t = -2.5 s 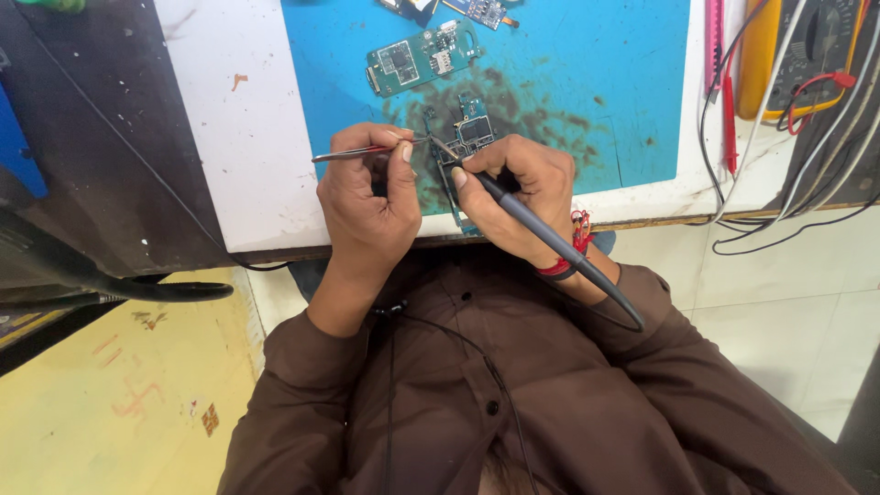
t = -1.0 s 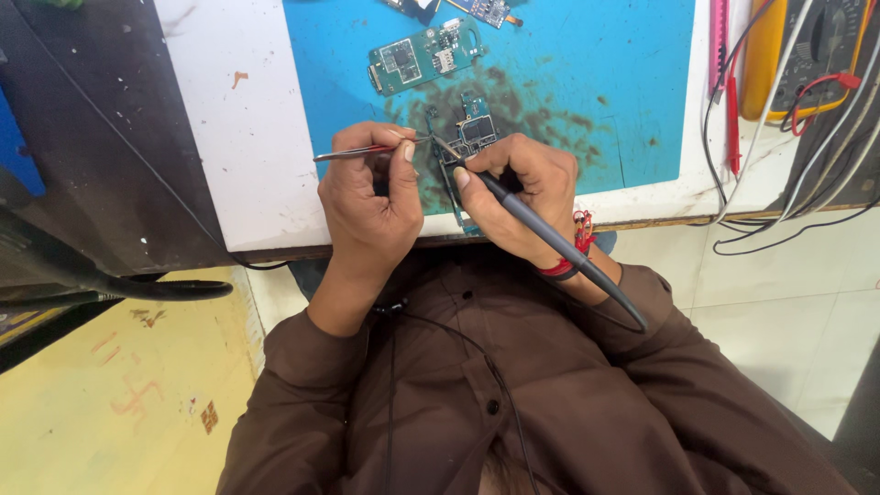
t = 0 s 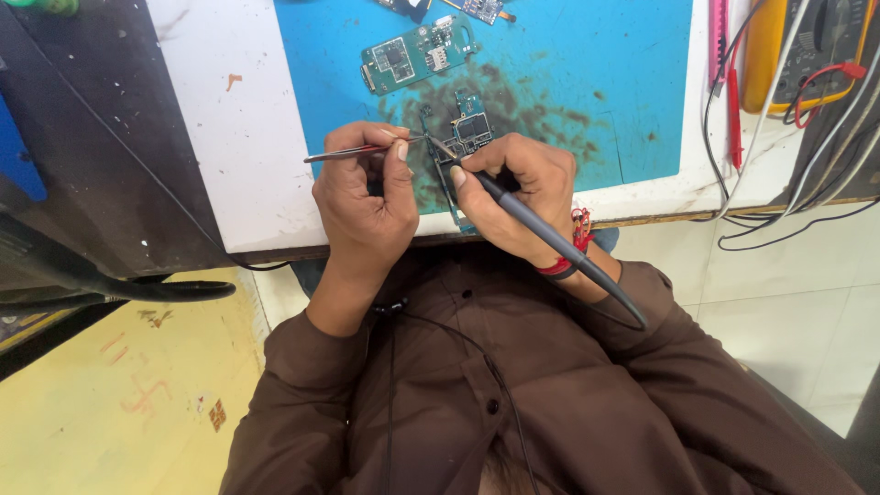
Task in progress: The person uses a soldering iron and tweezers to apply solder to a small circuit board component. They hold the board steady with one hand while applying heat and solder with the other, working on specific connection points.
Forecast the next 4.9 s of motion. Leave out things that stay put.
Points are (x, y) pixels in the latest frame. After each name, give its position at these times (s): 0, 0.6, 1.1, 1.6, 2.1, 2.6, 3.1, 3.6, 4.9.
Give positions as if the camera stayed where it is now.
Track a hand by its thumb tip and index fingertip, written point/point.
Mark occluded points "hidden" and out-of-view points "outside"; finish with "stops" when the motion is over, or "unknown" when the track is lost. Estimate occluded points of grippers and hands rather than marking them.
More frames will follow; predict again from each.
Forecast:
metal tweezers with red marking: (357, 150) (359, 152) (360, 150) (354, 149) (300, 107) (237, 59) (163, 3) (355, 155) (363, 164)
left hand: (403, 143)/(385, 136) (402, 144)/(384, 137) (402, 144)/(388, 136) (398, 146)/(379, 135) outside/(230, 5) outside/(247, 12) outside (394, 141)/(374, 136) (401, 147)/(386, 145)

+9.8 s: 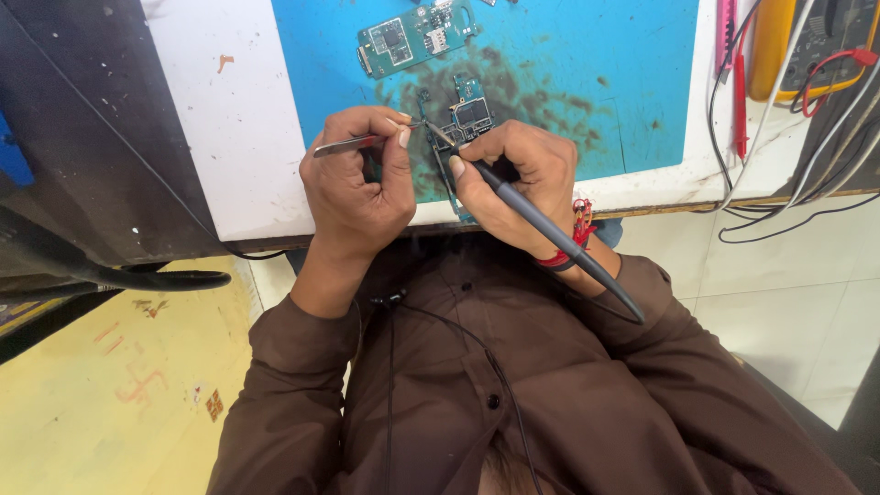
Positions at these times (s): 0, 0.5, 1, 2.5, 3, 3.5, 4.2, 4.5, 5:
grey soldering iron: (524, 208) (523, 205) (524, 206) (526, 206) (529, 206) (528, 207) (527, 204) (531, 204) (544, 211)
right hand: (459, 159)/(474, 155) (459, 158)/(474, 154) (459, 158)/(474, 153) (461, 158)/(478, 156) (461, 158)/(478, 155) (461, 158)/(478, 155) (461, 156)/(476, 152) (467, 153)/(481, 148) (476, 164)/(492, 165)

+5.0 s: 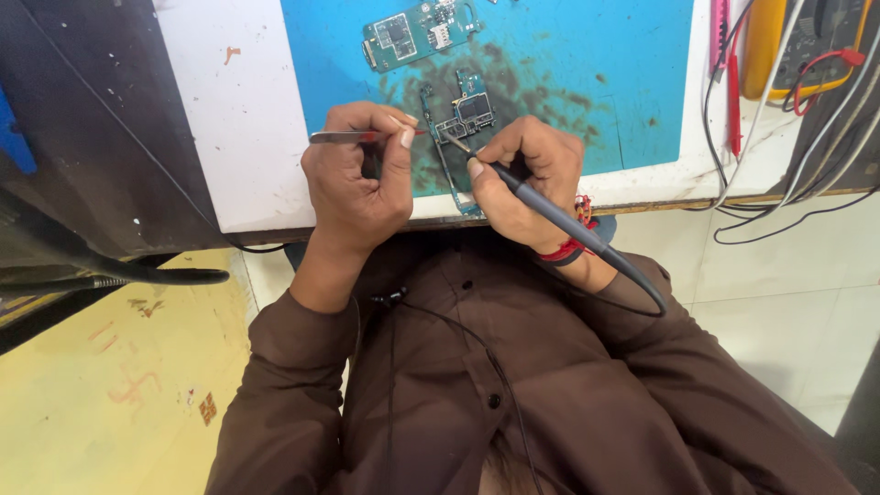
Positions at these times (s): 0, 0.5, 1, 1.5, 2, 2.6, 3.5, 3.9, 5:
metal tweezers with red marking: (360, 136) (380, 141) stops

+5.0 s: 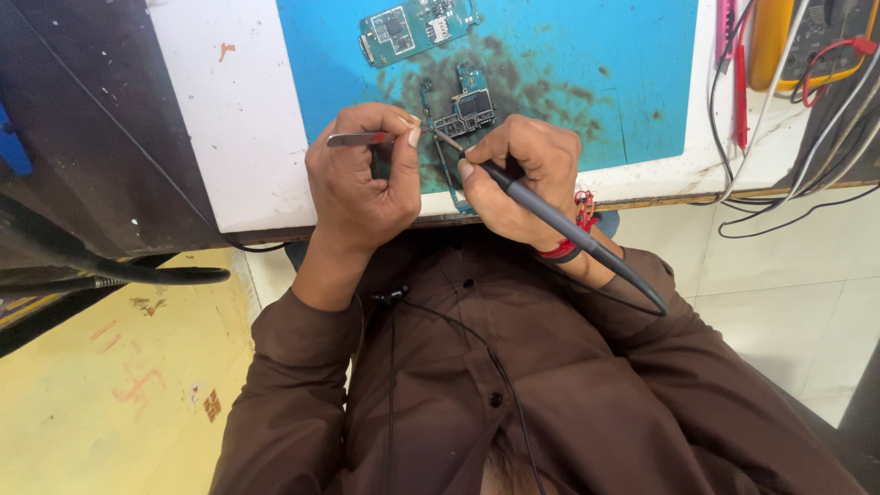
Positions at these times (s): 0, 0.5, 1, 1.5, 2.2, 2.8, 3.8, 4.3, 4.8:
grey soldering iron: (539, 208) (535, 205) (536, 204) (538, 204) (536, 204) (531, 210) (532, 211) (554, 211) (523, 167)
right hand: (470, 164)/(483, 159) (467, 161)/(482, 157) (468, 157)/(483, 156) (469, 156)/(484, 156) (466, 159)/(484, 157) (467, 163)/(481, 162) (468, 164)/(482, 163) (486, 156)/(498, 156) (488, 140)/(499, 82)

